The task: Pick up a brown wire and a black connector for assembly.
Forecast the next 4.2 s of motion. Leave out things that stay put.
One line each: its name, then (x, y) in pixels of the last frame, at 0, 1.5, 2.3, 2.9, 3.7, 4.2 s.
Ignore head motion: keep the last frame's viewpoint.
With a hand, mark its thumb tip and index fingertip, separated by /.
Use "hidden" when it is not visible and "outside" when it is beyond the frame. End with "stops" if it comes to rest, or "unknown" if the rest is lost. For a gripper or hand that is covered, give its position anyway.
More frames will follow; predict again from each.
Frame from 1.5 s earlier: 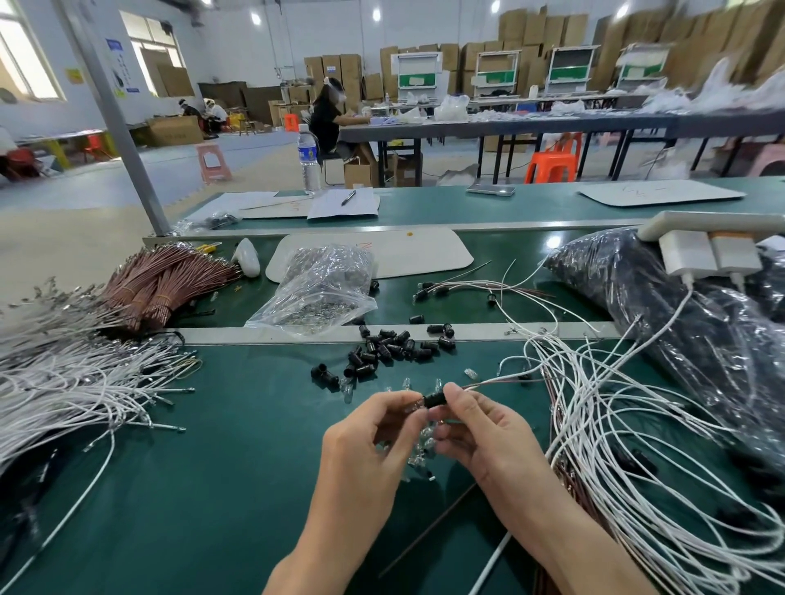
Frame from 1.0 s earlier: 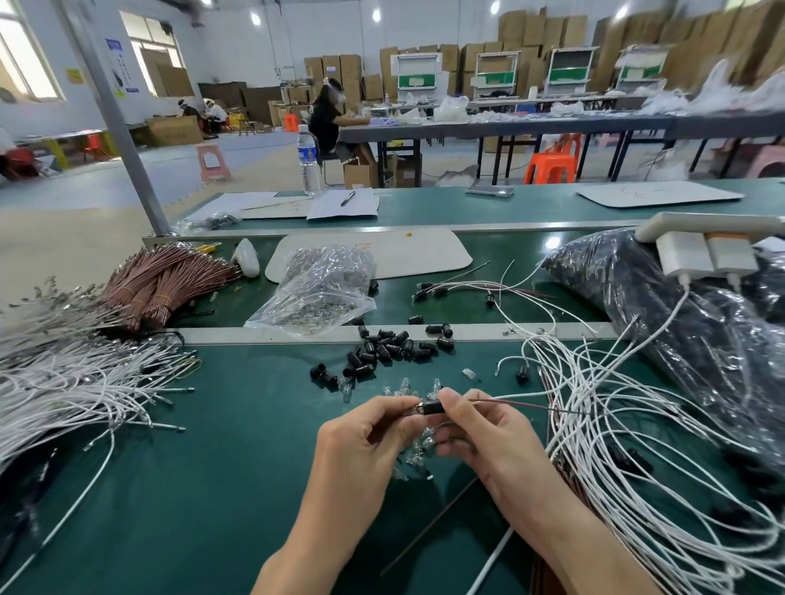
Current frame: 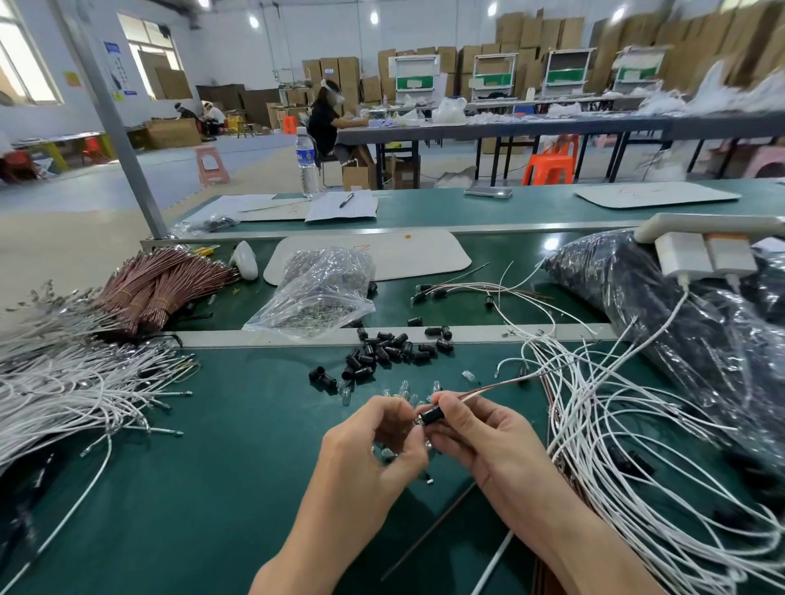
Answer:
black connector with white and brown wires: (432, 415) (417, 415) (364, 398) (446, 285) hidden hidden
brown wire: (429, 531) (429, 531) (429, 531) (429, 531) (429, 531) (374, 398)
left hand: (422, 435)/(420, 429) (439, 425)/(434, 403) (375, 400)/(391, 394) (424, 221)/(405, 230) (452, 483)/(450, 491) (342, 364)/(354, 355)
right hand: (445, 398)/(426, 400) (436, 407)/(421, 398) (488, 380)/(467, 376) (546, 200)/(544, 228) (558, 318)/(531, 327) (515, 330)/(500, 321)

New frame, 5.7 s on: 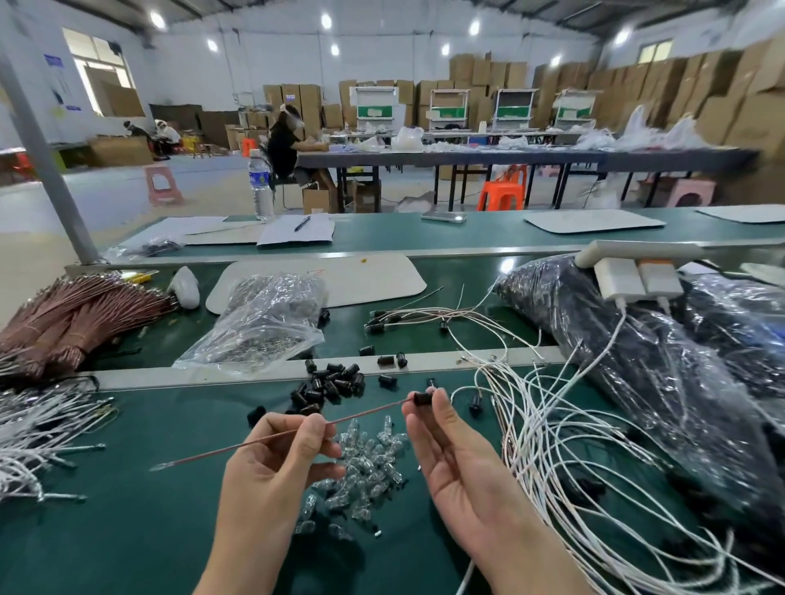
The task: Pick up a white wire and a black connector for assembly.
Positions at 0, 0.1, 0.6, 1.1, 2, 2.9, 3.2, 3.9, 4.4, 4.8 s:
brown wire: (285, 433) (281, 433) (277, 430) (373, 405) (567, 398) (516, 391) (428, 406) (497, 355) (453, 403) (457, 405)
black connector: (422, 399) (421, 400) (400, 408) (412, 398) (579, 408) (524, 399) (423, 414) (493, 358) (452, 411) (453, 413)
white wire: hidden hidden hidden hidden (505, 447) (304, 409) (249, 464) (188, 426) (218, 484) (230, 467)
left hand: (316, 425)/(320, 433) (315, 426)/(320, 434) (311, 425)/(322, 429) (316, 431)/(322, 426) (506, 442)/(488, 459) (246, 314)/(259, 353) (291, 423)/(296, 430) (182, 390)/(192, 383) (309, 479)/(318, 457) (340, 468)/(339, 472)
right hand: (431, 401)/(411, 403) (430, 402)/(411, 404) (407, 412)/(389, 406) (417, 414)/(405, 394) (592, 418)/(581, 389) (535, 404)/(525, 380) (435, 413)/(420, 397) (499, 353)/(495, 346) (460, 412)/(446, 390) (461, 405)/(440, 392)

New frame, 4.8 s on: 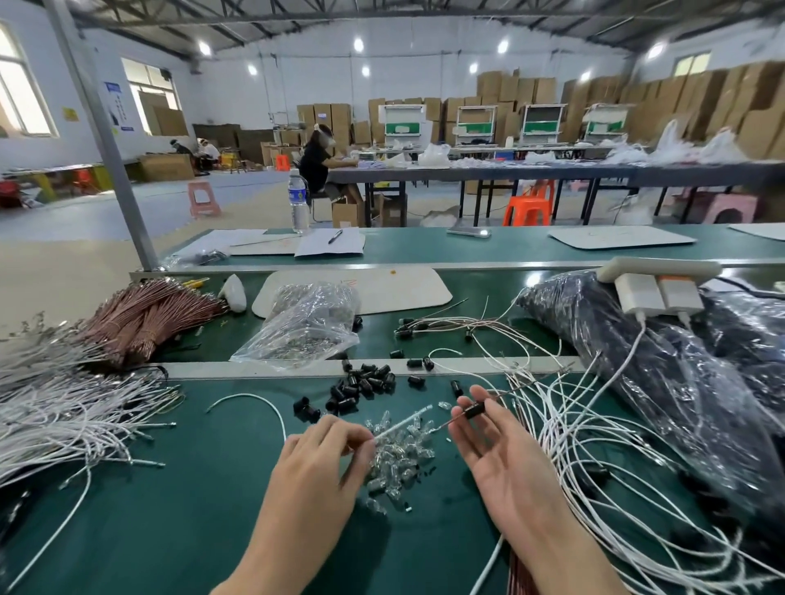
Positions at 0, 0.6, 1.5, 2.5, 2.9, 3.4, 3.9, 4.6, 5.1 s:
brown wire: (478, 407) (468, 398) (429, 423) (425, 425) (417, 433) (432, 417) (430, 419) (445, 415) (439, 424)
black connector: (475, 410) (447, 411) (418, 429) (417, 428) (391, 446) (434, 417) (434, 417) (403, 443) (406, 445)
white wire: (287, 442) (286, 468) (305, 472) (349, 456) (373, 453) (409, 428) (441, 412) (440, 378) (437, 383)
left hand: (377, 449)/(375, 453) (380, 464)/(380, 467) (385, 461)/(381, 449) (368, 464)/(367, 472) (383, 462)/(378, 465) (380, 470)/(378, 462) (367, 457)/(365, 456) (377, 467)/(381, 457) (369, 464)/(379, 458)
right hand: (482, 402)/(463, 391) (452, 415)/(436, 392) (423, 430)/(408, 416) (423, 432)/(407, 413) (396, 449)/(381, 429) (411, 433)/(410, 410) (413, 433)/(408, 407) (382, 461)/(374, 444) (382, 462)/(377, 446)

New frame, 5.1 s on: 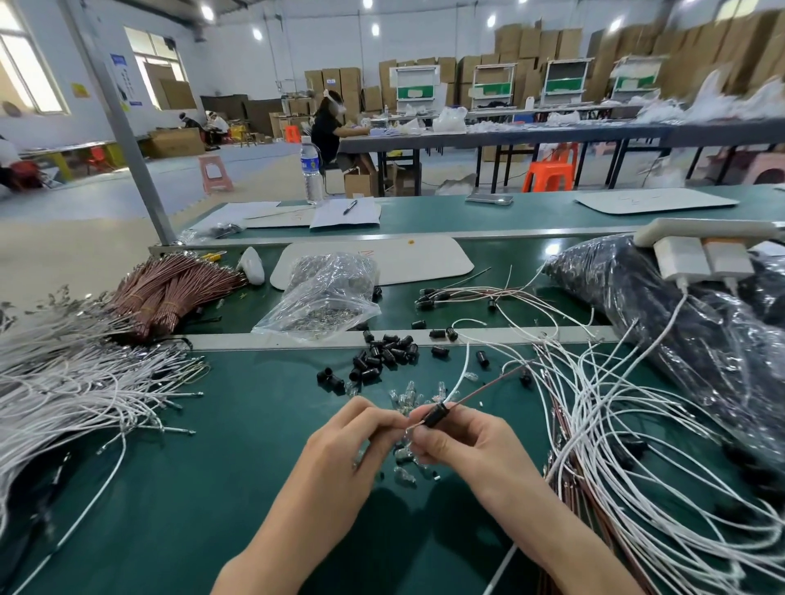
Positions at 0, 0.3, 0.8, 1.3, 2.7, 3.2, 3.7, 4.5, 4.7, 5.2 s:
brown wire: (470, 394) (481, 390) (482, 393) (477, 393) (485, 391) (478, 381) (488, 380) (482, 384) (475, 374) (499, 371)
black connector: (435, 415) (456, 400) (450, 403) (445, 406) (441, 405) (434, 404) (448, 396) (438, 402) (439, 394) (465, 382)
white wire: (467, 352) (486, 351) (485, 349) (478, 349) (471, 351) (461, 345) (479, 346) (468, 350) (465, 344) (479, 344)
left hand: (398, 433)/(408, 427) (387, 416)/(394, 401) (395, 426)/(405, 426) (391, 434)/(402, 432) (411, 437)/(418, 436) (409, 432)/(415, 442) (424, 431)/(428, 433) (411, 429)/(411, 446) (412, 424)/(415, 439) (369, 450)/(361, 440)
right hand: (411, 432)/(406, 415) (434, 418)/(424, 399) (423, 417)/(417, 398) (423, 421)/(415, 405) (415, 419)/(410, 409) (442, 396)/(413, 394) (430, 405)/(426, 390) (413, 421)/(412, 406) (417, 413)/(409, 412) (448, 396)/(433, 397)

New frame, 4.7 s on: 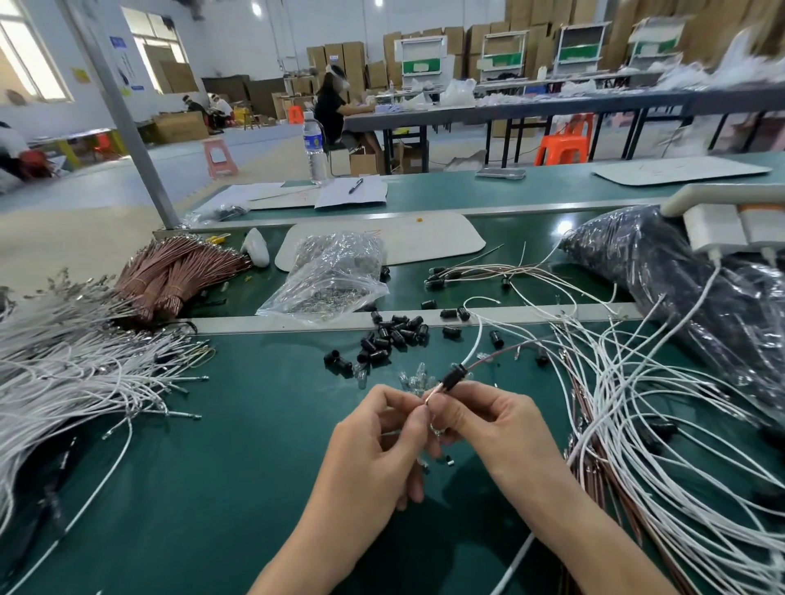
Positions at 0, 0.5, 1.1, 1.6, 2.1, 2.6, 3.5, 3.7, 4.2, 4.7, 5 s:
brown wire: (493, 355) (519, 351) (508, 362) (512, 366) (511, 362) (502, 361) (505, 364) (506, 368) (505, 367) (510, 372) (507, 377)
black connector: (454, 377) (482, 363) (464, 369) (467, 373) (469, 370) (461, 372) (460, 375) (461, 377) (461, 378) (467, 379) (461, 381)
white wire: (481, 323) (497, 323) (476, 338) (481, 339) (481, 338) (473, 336) (470, 339) (472, 344) (473, 343) (478, 347) (474, 352)
small clear bulb: hidden (384, 449) (429, 392) stops
left hand: (425, 408)/(428, 424) (379, 435)/(371, 424) (426, 401)/(426, 391) (433, 404)/(429, 394) (435, 407)/(432, 400) (428, 408)/(424, 396) (430, 404)/(422, 388) (433, 408)/(424, 393) (432, 409)/(425, 397) (430, 412)/(433, 395) (433, 406)/(433, 392)
right hand: (430, 396)/(422, 396) (463, 378)/(447, 380) (448, 384)/(433, 388) (445, 379)/(435, 389) (447, 381)/(440, 390) (440, 386)/(434, 390) (438, 389)/(428, 391) (436, 389)/(427, 391) (435, 393)/(428, 397) (440, 391)/(433, 391) (438, 393)/(421, 394)

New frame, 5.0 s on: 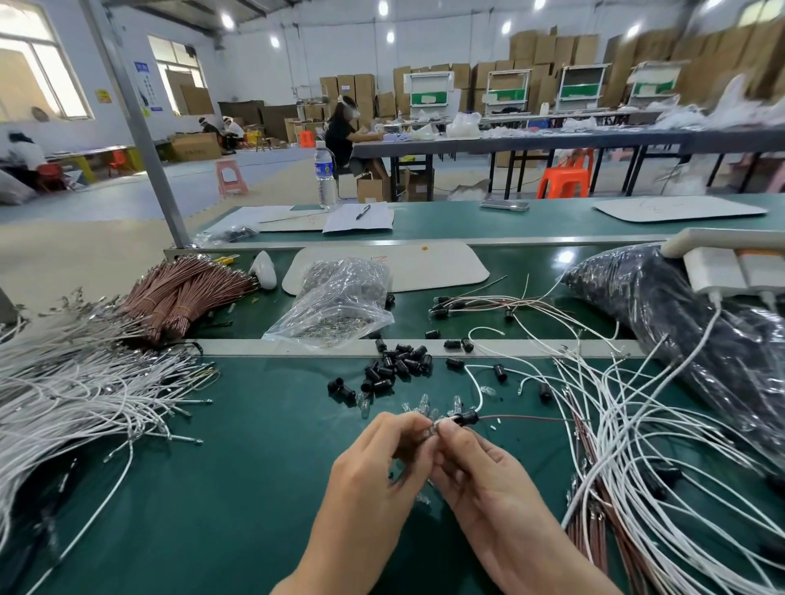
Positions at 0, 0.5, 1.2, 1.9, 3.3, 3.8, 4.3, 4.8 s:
brown wire: (510, 416) (509, 420) (502, 426) (494, 426) (338, 373) (417, 310) (504, 295) hidden
black connector: (465, 418) (465, 421) (437, 425) (414, 445) (238, 391) (302, 320) (446, 305) hidden
white wire: (478, 389) (476, 390) (480, 389) (478, 398) (377, 385) (432, 302) (507, 289) hidden
left hand: (437, 443)/(437, 428) (433, 447)/(433, 430) (423, 440)/(426, 422) (434, 449)/(433, 443) (259, 392)/(265, 374) (329, 324)/(329, 318) (440, 284)/(411, 250) (535, 462)/(508, 471)
right hand: (442, 430)/(425, 430) (441, 431)/(423, 437) (450, 426)/(424, 421) (444, 429)/(432, 437) (411, 412)/(372, 434) (508, 312)/(489, 266) (558, 254)/(557, 254) (611, 340)/(612, 308)

